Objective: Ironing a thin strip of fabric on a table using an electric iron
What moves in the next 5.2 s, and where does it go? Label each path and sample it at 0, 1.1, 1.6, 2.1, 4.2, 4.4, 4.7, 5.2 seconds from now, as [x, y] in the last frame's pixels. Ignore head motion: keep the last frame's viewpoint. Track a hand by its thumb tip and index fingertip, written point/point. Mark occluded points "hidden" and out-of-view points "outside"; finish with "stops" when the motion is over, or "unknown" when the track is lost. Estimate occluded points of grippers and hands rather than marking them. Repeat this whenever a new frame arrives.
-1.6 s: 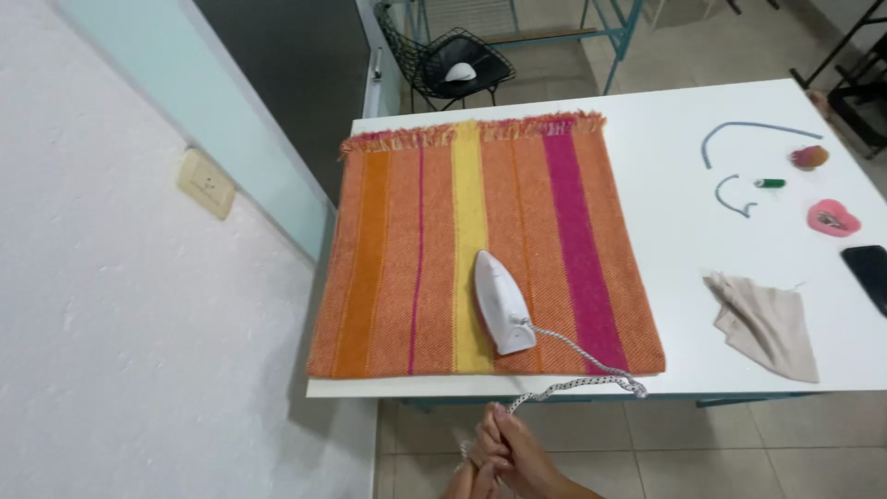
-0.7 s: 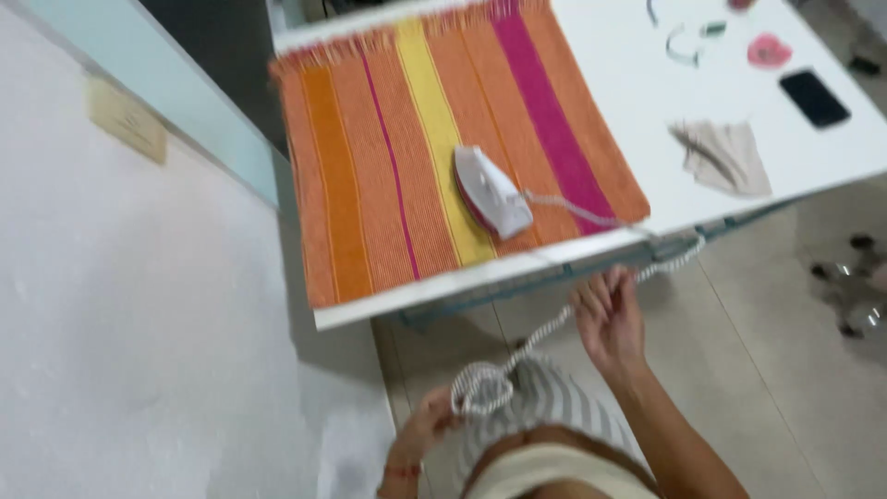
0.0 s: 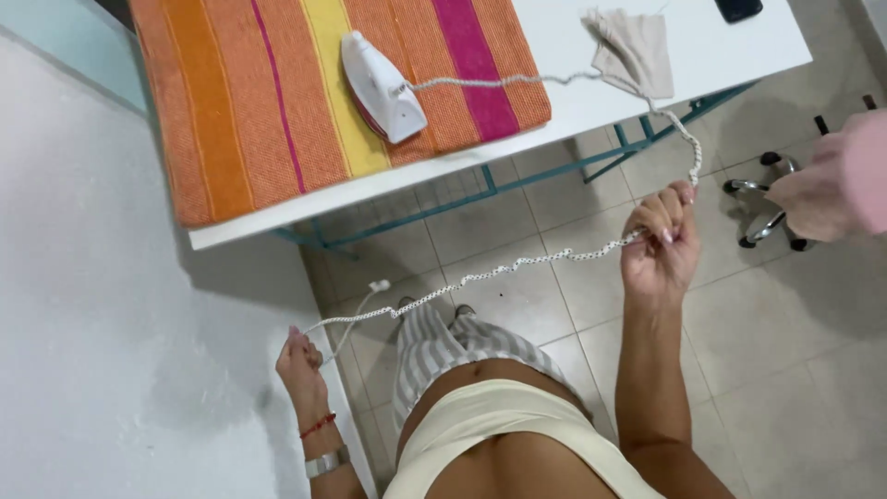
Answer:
braided power cord with plug: [554, 256] [544, 302] [531, 308] [646, 307] [537, 150] [552, 28] [406, 26] outside
left hand: [296, 335]/[308, 350] [438, 426]/[419, 460] [410, 367]/[408, 378] [362, 366]/[364, 382] outside outside outside [217, 105]/[179, 85]
right hand: [686, 193]/[687, 203] [608, 206]/[586, 201] [610, 241]/[597, 244] unknown

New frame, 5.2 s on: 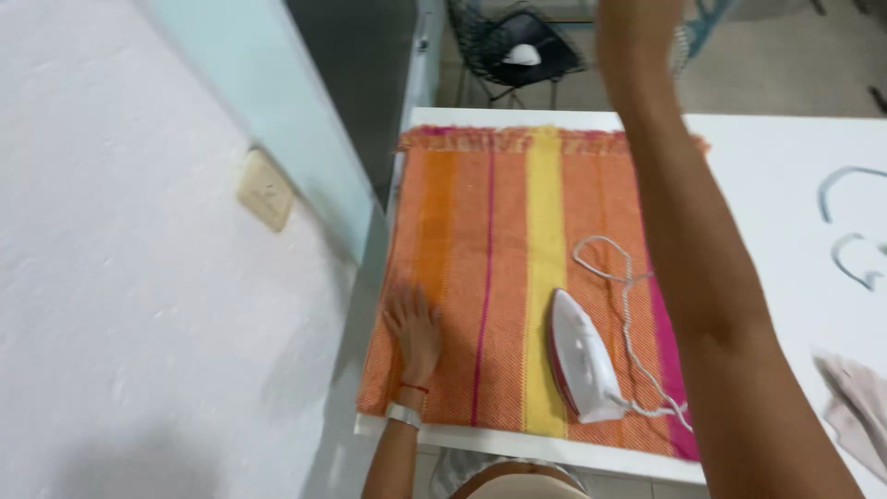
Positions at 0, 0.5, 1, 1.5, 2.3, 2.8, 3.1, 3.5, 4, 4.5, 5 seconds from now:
braided power cord with plug: [621, 270] [572, 269] [567, 273] [553, 258] [570, 272] [560, 267] [514, 286] stops
left hand: [439, 310]/[419, 286] [429, 312]/[415, 289] [425, 310]/[412, 288] [427, 309]/[413, 286] [433, 314]/[418, 290] [429, 314]/[417, 293] [431, 317]/[419, 294] [432, 315]/[421, 293] [434, 317]/[424, 296] [596, 423]/[570, 342] [600, 418]/[570, 340]
right hand: [527, 15]/[532, 28] [306, 199]/[315, 197] [293, 208]/[312, 200] [278, 204]/[302, 205] [284, 200]/[298, 192] [301, 205]/[304, 178] [551, 307]/[553, 286] [584, 360]/[600, 338] [585, 360]/[603, 344] [585, 365]/[591, 343] [589, 367]/[597, 355]

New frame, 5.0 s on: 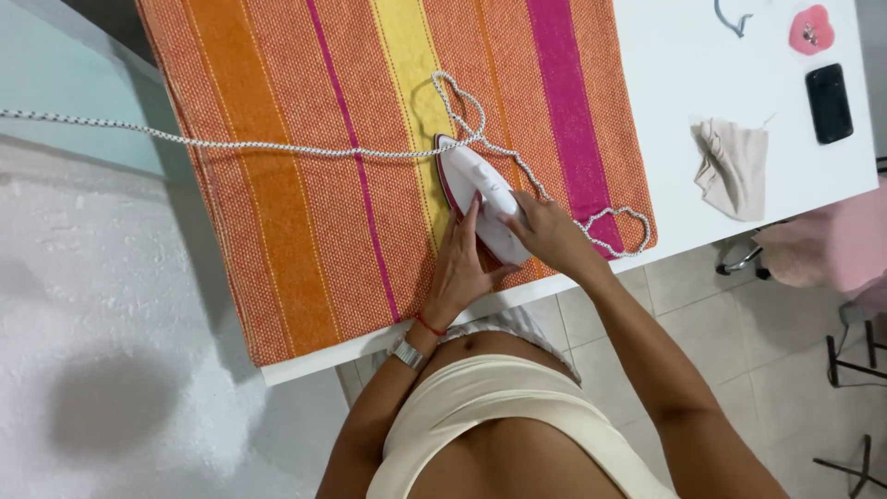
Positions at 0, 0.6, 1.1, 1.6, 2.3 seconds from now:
braided power cord with plug: [395, 154] [395, 154] [395, 154] [438, 151] outside
left hand: [526, 273]/[478, 199] [525, 271]/[479, 200] [525, 274]/[481, 203] [413, 172]/[420, 143] outside
right hand: [503, 220]/[507, 200] [506, 221]/[512, 204] [501, 222]/[507, 202] [522, 185]/[533, 163] outside

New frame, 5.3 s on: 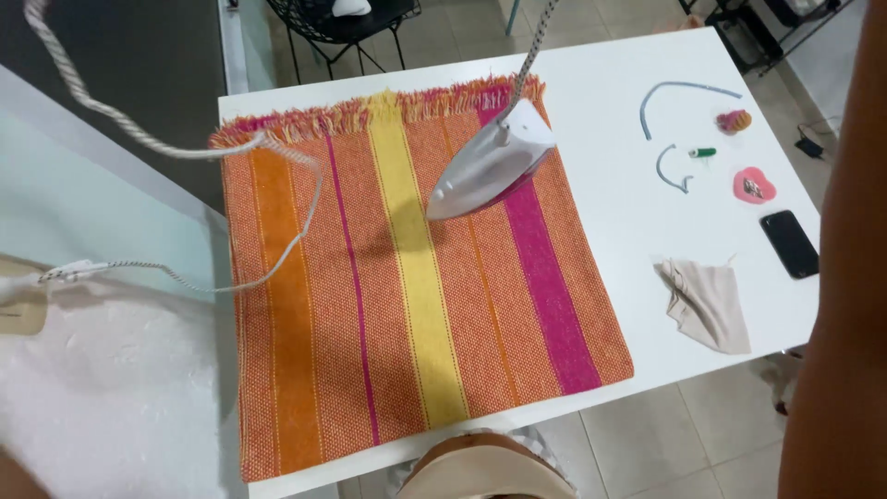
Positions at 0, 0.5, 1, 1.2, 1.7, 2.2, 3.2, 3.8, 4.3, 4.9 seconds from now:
white and magenta electric iron: hidden hidden hidden [530, 217] [500, 245] [535, 244] [553, 240] [525, 235] [575, 233] [583, 243]
braided power cord with plug: hidden hidden [448, 88] [425, 140] [404, 135] stops

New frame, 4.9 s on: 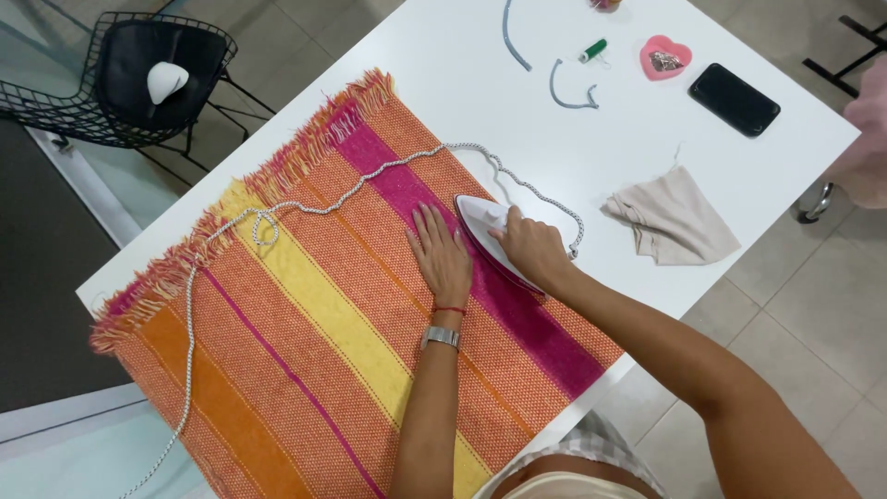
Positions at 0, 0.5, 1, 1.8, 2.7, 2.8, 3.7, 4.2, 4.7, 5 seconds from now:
white and magenta electric iron: [498, 241] [411, 269] [416, 239] [498, 238] [380, 218] [382, 214] [447, 223] stops
left hand: [457, 233]/[433, 209] [329, 329]/[297, 314] [301, 355]/[270, 344] [442, 243]/[419, 219] [392, 308]/[366, 284] [391, 314]/[366, 290] [325, 353]/[335, 324] [329, 370]/[321, 347] [324, 375]/[327, 353] [330, 362]/[331, 338]
right hand: [491, 232]/[514, 231] [389, 264]/[408, 251] [394, 233]/[412, 223] [487, 222]/[511, 217] [402, 215]/[401, 193] [404, 217]/[404, 199] [389, 410]/[391, 390] [368, 471]/[365, 467] outside [394, 492]/[386, 468]

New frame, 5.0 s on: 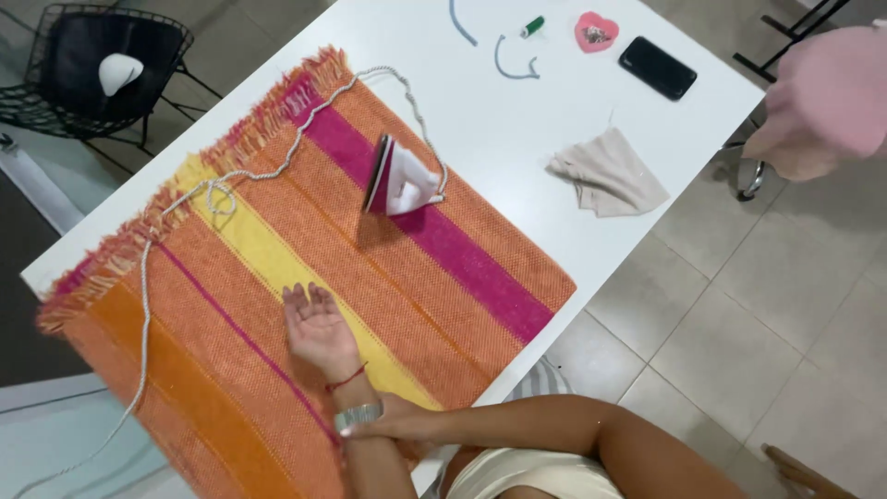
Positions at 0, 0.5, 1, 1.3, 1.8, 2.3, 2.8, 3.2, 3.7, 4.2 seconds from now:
long thin blue fabric strip: [457, 22] [457, 22] outside [534, 46] [424, 381] [390, 460] [376, 474] [384, 469] [379, 477] [369, 461]
right hand: [348, 429]/[342, 414] [471, 65]/[477, 52] outside [571, 24]/[564, 29] [434, 365]/[420, 363] [384, 456]/[391, 445] [383, 467]/[395, 461] [388, 482]/[378, 459] [386, 481]/[387, 469] [384, 453]/[391, 447]

